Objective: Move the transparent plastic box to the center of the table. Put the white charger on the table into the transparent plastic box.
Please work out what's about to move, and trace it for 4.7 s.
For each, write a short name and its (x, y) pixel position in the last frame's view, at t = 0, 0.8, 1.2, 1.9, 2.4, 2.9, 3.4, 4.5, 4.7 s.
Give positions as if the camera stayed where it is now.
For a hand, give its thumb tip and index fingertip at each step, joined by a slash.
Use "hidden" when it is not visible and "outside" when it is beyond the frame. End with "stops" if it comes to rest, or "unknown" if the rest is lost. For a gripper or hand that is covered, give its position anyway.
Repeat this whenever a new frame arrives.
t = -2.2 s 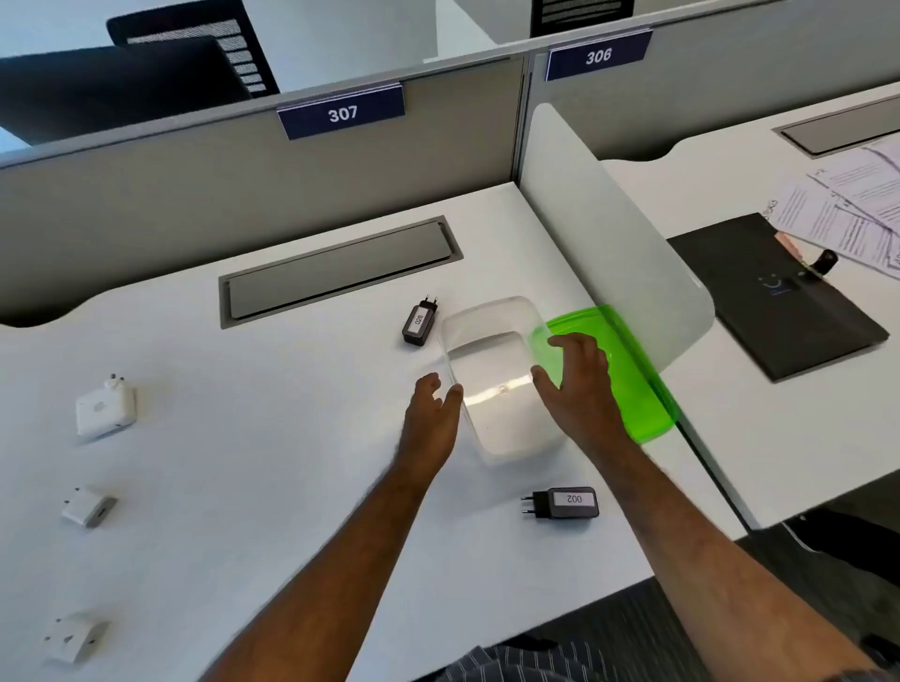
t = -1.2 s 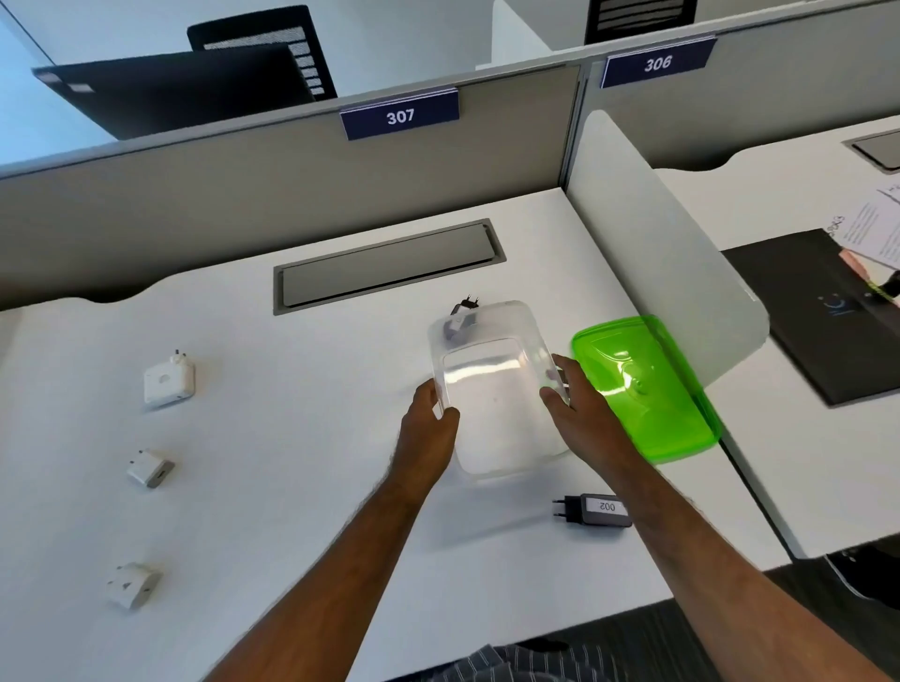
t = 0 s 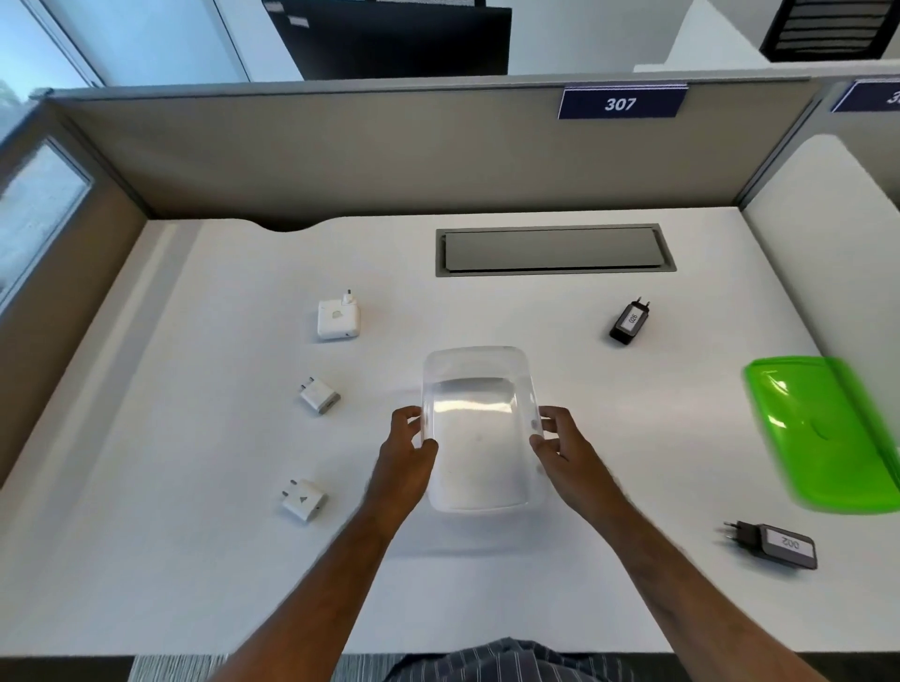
large white square charger: (337, 318) (337, 318) (337, 318) (335, 319) (338, 314) (398, 335) (465, 433) (459, 474) (458, 478)
left hand: (435, 437)/(420, 410) (398, 435)/(381, 400) (399, 433)/(380, 397) (400, 435)/(379, 398) (399, 434)/(378, 398) (398, 436)/(378, 402) (399, 432)/(386, 403) (420, 434)/(411, 419) (384, 437)/(375, 415)
right hand: (533, 436)/(534, 415) (476, 375)/(476, 349) (382, 329)/(383, 314) (342, 345)/(344, 300) (344, 342)/(347, 298) (404, 374)/(411, 317) (473, 469)/(475, 412) (461, 499)/(459, 448) (454, 474)/(457, 438)

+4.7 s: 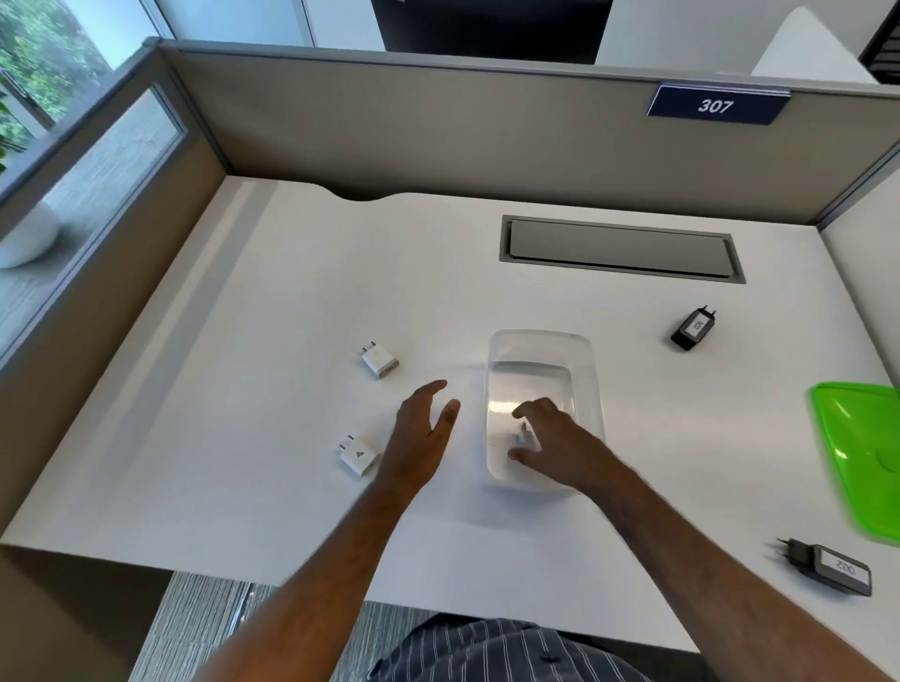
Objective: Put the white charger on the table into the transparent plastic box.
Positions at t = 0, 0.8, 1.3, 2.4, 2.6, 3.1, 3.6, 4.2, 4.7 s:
small white charger with logo: (357, 454) (357, 454) (357, 457) (525, 413) (545, 428) (546, 464) (551, 470) stops
left hand: (448, 404)/(437, 383) (307, 453)/(285, 425) (307, 457)/(284, 428) (347, 441)/(324, 412) (375, 435)/(350, 404) stops
right hand: (511, 449)/(515, 416) (362, 457)/(359, 419) (363, 474)/(347, 441) (518, 439)/(524, 402) (545, 446)/(551, 427) (557, 470)/(553, 451) (537, 409)/(543, 392) (394, 347)/(404, 329) (369, 382)/(387, 348)

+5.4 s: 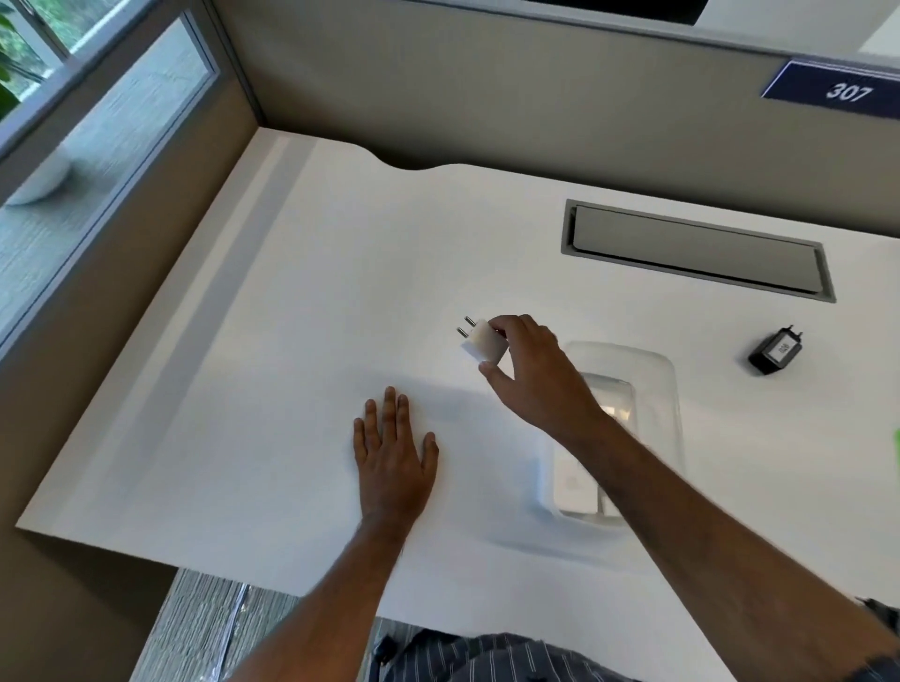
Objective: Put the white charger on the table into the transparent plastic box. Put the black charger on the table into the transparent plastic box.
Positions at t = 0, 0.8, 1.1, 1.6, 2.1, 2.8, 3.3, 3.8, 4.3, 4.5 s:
small plain white charger: (484, 342) (626, 433) (616, 456) (616, 456) (625, 456) stops
black charger with white label: (775, 350) (775, 350) (775, 350) (775, 350) (775, 350) (777, 353) (770, 351) (767, 344) (660, 372) (605, 398)
left hand: (424, 437)/(396, 402) (428, 439)/(399, 402) (428, 439)/(399, 403) (429, 440)/(401, 403) (489, 406)/(475, 369) (498, 394)/(482, 358) stops
right hand: (492, 368)/(500, 334) (673, 459)/(652, 443) (662, 460)/(644, 461) (646, 456)/(640, 438) (742, 443)/(765, 418) (751, 366)/(796, 335) (769, 370)/(792, 335) (757, 365)/(789, 317) (659, 410)/(674, 359) (608, 431)/(615, 385)

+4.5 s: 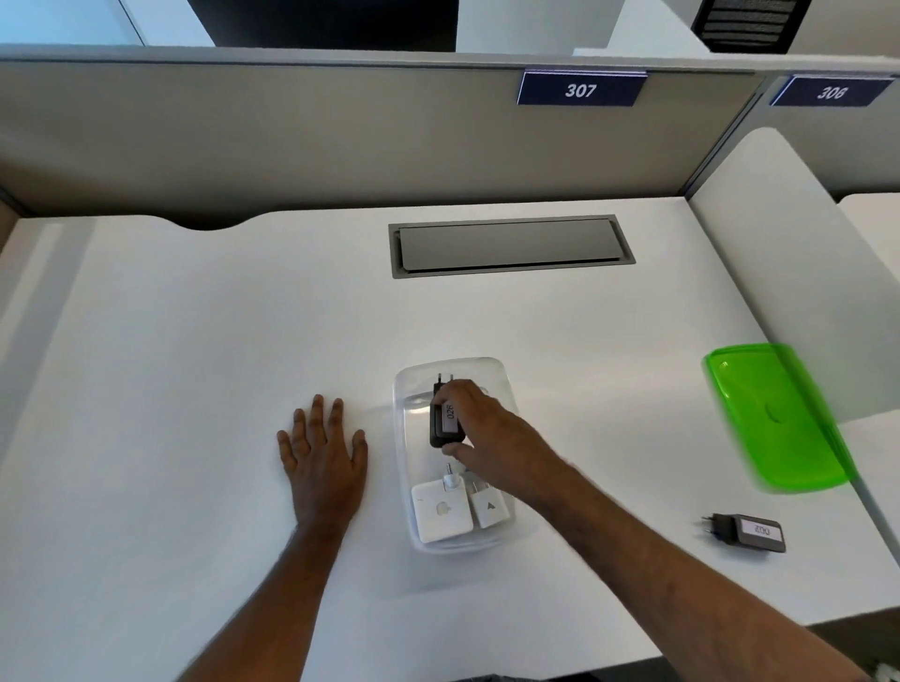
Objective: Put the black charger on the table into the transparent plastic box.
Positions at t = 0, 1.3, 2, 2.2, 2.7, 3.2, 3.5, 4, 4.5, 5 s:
black charger with white label: (446, 416) (420, 440) stops
black charger labeled 002: (751, 532) (751, 532) (729, 529) (728, 529) (707, 506) (549, 427) (480, 414) (445, 413) stops
left hand: (355, 438)/(331, 408) (353, 437)/(331, 409) (362, 455)/(333, 426) (368, 465)/(337, 431) (365, 467)/(336, 433) (364, 469)/(337, 432) stops
right hand: (448, 451)/(441, 405) (504, 430)/(498, 415) (729, 549)/(715, 497) (749, 567)/(722, 513) (711, 523)/(695, 492) (542, 449)/(538, 410) (471, 430)/(477, 408) (453, 424)/(453, 408) (454, 418)/(452, 406) (452, 432)/(455, 411)

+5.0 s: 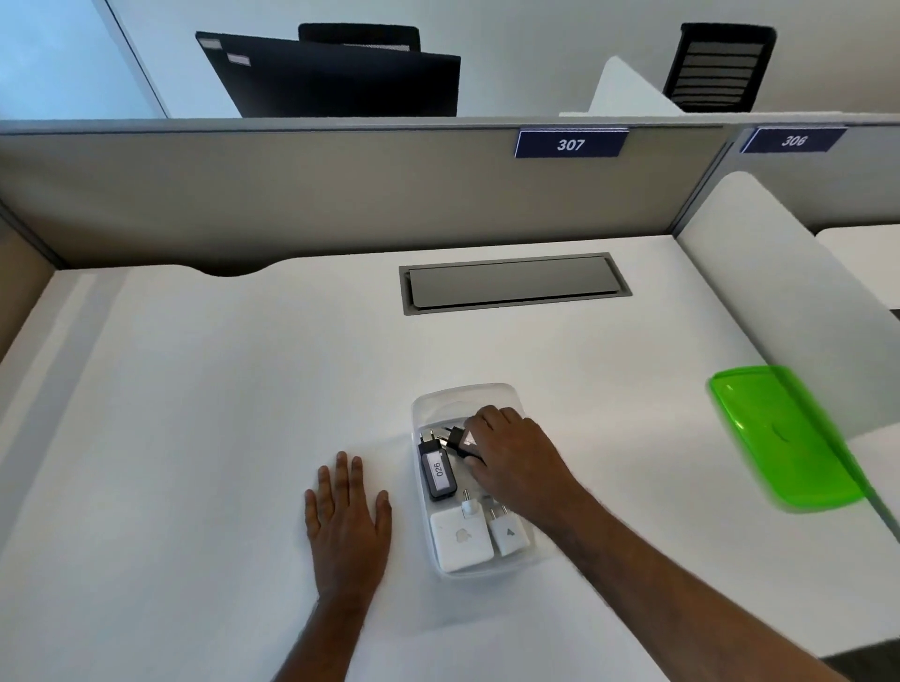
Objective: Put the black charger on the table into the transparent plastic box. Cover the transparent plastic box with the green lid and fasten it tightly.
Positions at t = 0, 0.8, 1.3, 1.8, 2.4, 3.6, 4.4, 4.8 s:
green plastic lid: (786, 437) (786, 437) (786, 437) (786, 437) (786, 431) (658, 378) (520, 466) (490, 474)
black charger labeled 002: (465, 443) (484, 444) (484, 444) (484, 444) (484, 444) (484, 444) hidden hidden
left hand: (379, 499)/(354, 466) (519, 429)/(481, 396) (653, 429)/(633, 393) (762, 450)/(735, 418) (770, 446)/(755, 413) (612, 405)/(632, 380) (432, 463)/(457, 446) (388, 483)/(417, 445)
right hand: (472, 453)/(474, 433) (651, 451)/(657, 419) (794, 459)/(802, 436) (861, 475)/(876, 464) (851, 484)/(865, 450) (756, 405)/(739, 400) (560, 418)/(557, 390) (529, 432)/(526, 398)

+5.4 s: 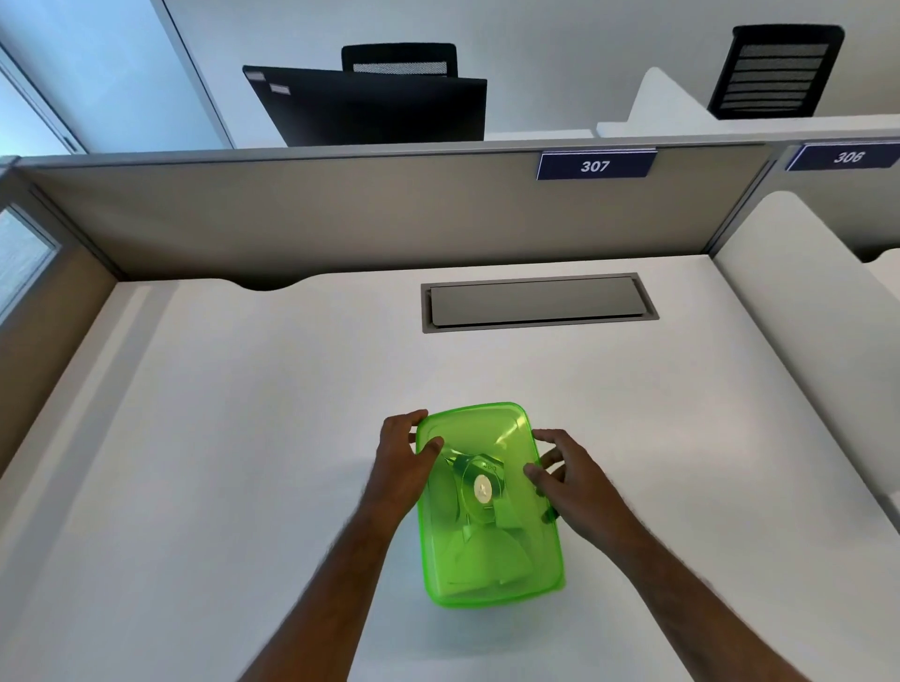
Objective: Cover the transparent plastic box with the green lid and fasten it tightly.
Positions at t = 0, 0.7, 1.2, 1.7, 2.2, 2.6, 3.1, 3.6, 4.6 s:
left hand: (436, 440)/(424, 415) (437, 444)/(425, 416) (437, 449)/(426, 415) (442, 543)/(420, 533) (450, 580)/(432, 611) (450, 585)/(437, 606) (451, 584)/(430, 616) (453, 575)/(421, 541) (575, 517)/(557, 524)
right hand: (528, 465)/(529, 438) (507, 399)/(514, 416) (507, 401)/(515, 412) (497, 401)/(508, 410) (493, 406)/(508, 410) (492, 407)/(508, 410) (494, 405)/(507, 411) (536, 518)/(554, 528) (542, 565)/(565, 595)

